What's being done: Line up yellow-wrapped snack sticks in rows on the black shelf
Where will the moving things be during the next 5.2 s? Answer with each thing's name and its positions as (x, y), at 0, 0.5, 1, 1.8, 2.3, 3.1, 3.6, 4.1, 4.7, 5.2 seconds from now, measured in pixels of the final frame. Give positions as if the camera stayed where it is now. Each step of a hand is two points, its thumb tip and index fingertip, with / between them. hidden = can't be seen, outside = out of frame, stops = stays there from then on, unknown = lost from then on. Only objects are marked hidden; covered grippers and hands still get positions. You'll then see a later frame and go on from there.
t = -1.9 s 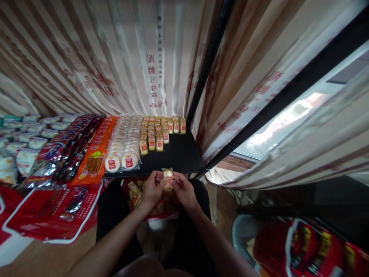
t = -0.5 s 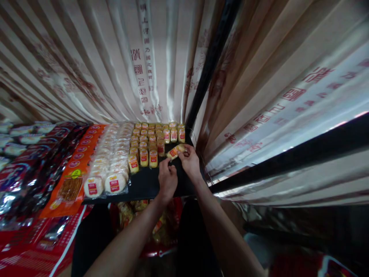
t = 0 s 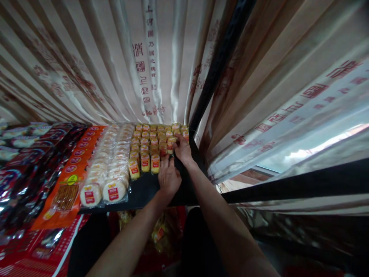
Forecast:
yellow-wrapped snack stick: hidden hidden hidden hidden hidden (148, 238) (173, 200) (184, 156) (179, 143) (178, 143)
left hand: (174, 170)/(174, 158) (174, 172)/(176, 161) (174, 188)/(180, 183) (127, 218)/(126, 213) (126, 213)/(125, 209) (148, 237)/(146, 220) (171, 200)/(167, 192) (184, 164)/(184, 159) (181, 154)/(182, 148) (182, 156)/(182, 150)
right hand: (174, 143)/(174, 135) (173, 148)/(172, 142) (180, 164)/(178, 158) (136, 222)/(130, 214) (125, 216)/(123, 211) (154, 243)/(151, 228) (174, 202)/(176, 192) (186, 162)/(188, 154) (182, 151)/(182, 143) (181, 153)/(182, 144)

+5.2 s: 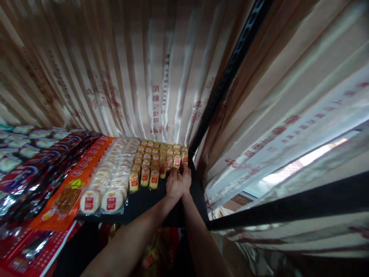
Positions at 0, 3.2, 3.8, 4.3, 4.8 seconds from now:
yellow-wrapped snack stick: hidden (159, 233) (172, 205) (167, 182) (163, 177)
left hand: (180, 175)/(180, 169) (155, 227)/(154, 215) (169, 205)/(172, 193) (159, 198)/(162, 187) (154, 198)/(159, 187)
right hand: (179, 172)/(181, 163) (162, 247)/(157, 232) (172, 219)/(175, 200) (166, 189)/(171, 179) (164, 181)/(168, 172)

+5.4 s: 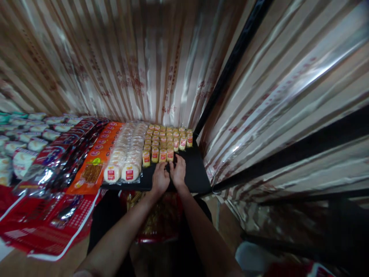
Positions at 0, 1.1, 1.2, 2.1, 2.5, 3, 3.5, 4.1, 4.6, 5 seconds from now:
yellow-wrapped snack stick: hidden hidden hidden (156, 205) (165, 207) (174, 192) (184, 174) (183, 154) (179, 148) (177, 147)
left hand: (165, 172)/(168, 164) (144, 216)/(148, 206) (144, 214)/(148, 205) (156, 206)/(156, 205) (160, 203)/(161, 194) (171, 189)/(171, 181) (180, 171)/(180, 165) (180, 163)/(184, 158) (178, 162)/(180, 156) (176, 162)/(178, 156)

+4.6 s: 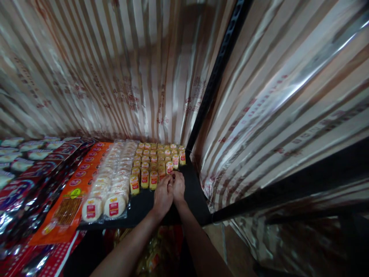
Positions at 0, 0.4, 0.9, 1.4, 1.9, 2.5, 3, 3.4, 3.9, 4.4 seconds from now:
left hand: (168, 185)/(171, 177) (166, 185)/(168, 177) (166, 188)/(170, 181) (153, 205)/(156, 191) (154, 196)/(157, 186) (158, 187)/(158, 178) (158, 181)/(157, 176) (157, 182)/(156, 176) (147, 198)/(149, 185) (143, 198)/(143, 185)
right hand: (172, 178)/(169, 174) (170, 175)/(170, 169) (172, 176)/(171, 170) (163, 189)/(159, 184) (163, 183)/(164, 173) (164, 183)/(164, 174) (164, 184)/(163, 174) (164, 182)/(166, 175) (157, 186)/(153, 180) (148, 186)/(143, 179)

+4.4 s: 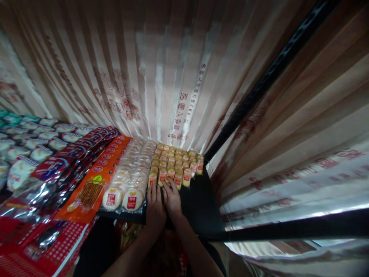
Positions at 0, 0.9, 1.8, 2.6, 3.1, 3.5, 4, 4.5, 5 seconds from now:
left hand: (160, 199)/(160, 186) (161, 188)/(163, 179) (165, 187)/(169, 177) stops
right hand: (165, 188)/(160, 181) (174, 183)/(171, 174) (175, 176)/(171, 174) (175, 159)/(174, 158) (174, 157)/(173, 157) (174, 157)/(173, 159) (177, 155)/(173, 157) (174, 154)/(169, 153) (169, 156)/(164, 155)

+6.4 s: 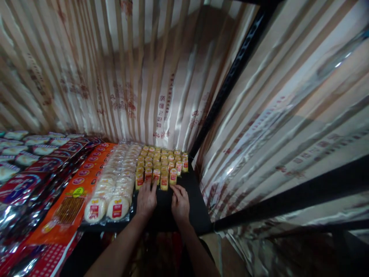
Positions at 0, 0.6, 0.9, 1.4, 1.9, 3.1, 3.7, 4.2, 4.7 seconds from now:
yellow-wrapped snack stick: (173, 177) (173, 177) (173, 177) (173, 169) (174, 178) (174, 178) (173, 168) (174, 177) (171, 174)
left hand: (152, 191)/(157, 178) (154, 191)/(159, 181) (158, 193)/(165, 185) (163, 192)/(168, 183) (163, 194)/(167, 182) (162, 195)/(165, 181) (162, 193)/(165, 181) (162, 195)/(165, 181) (164, 194)/(169, 183)
right hand: (177, 195)/(170, 186) (167, 188)/(165, 179) (170, 186)/(168, 178) (175, 173)/(172, 168) (168, 160)/(169, 162) (169, 154)/(167, 157) (170, 176)/(167, 173) (178, 181)/(179, 175) (177, 179)/(178, 172)

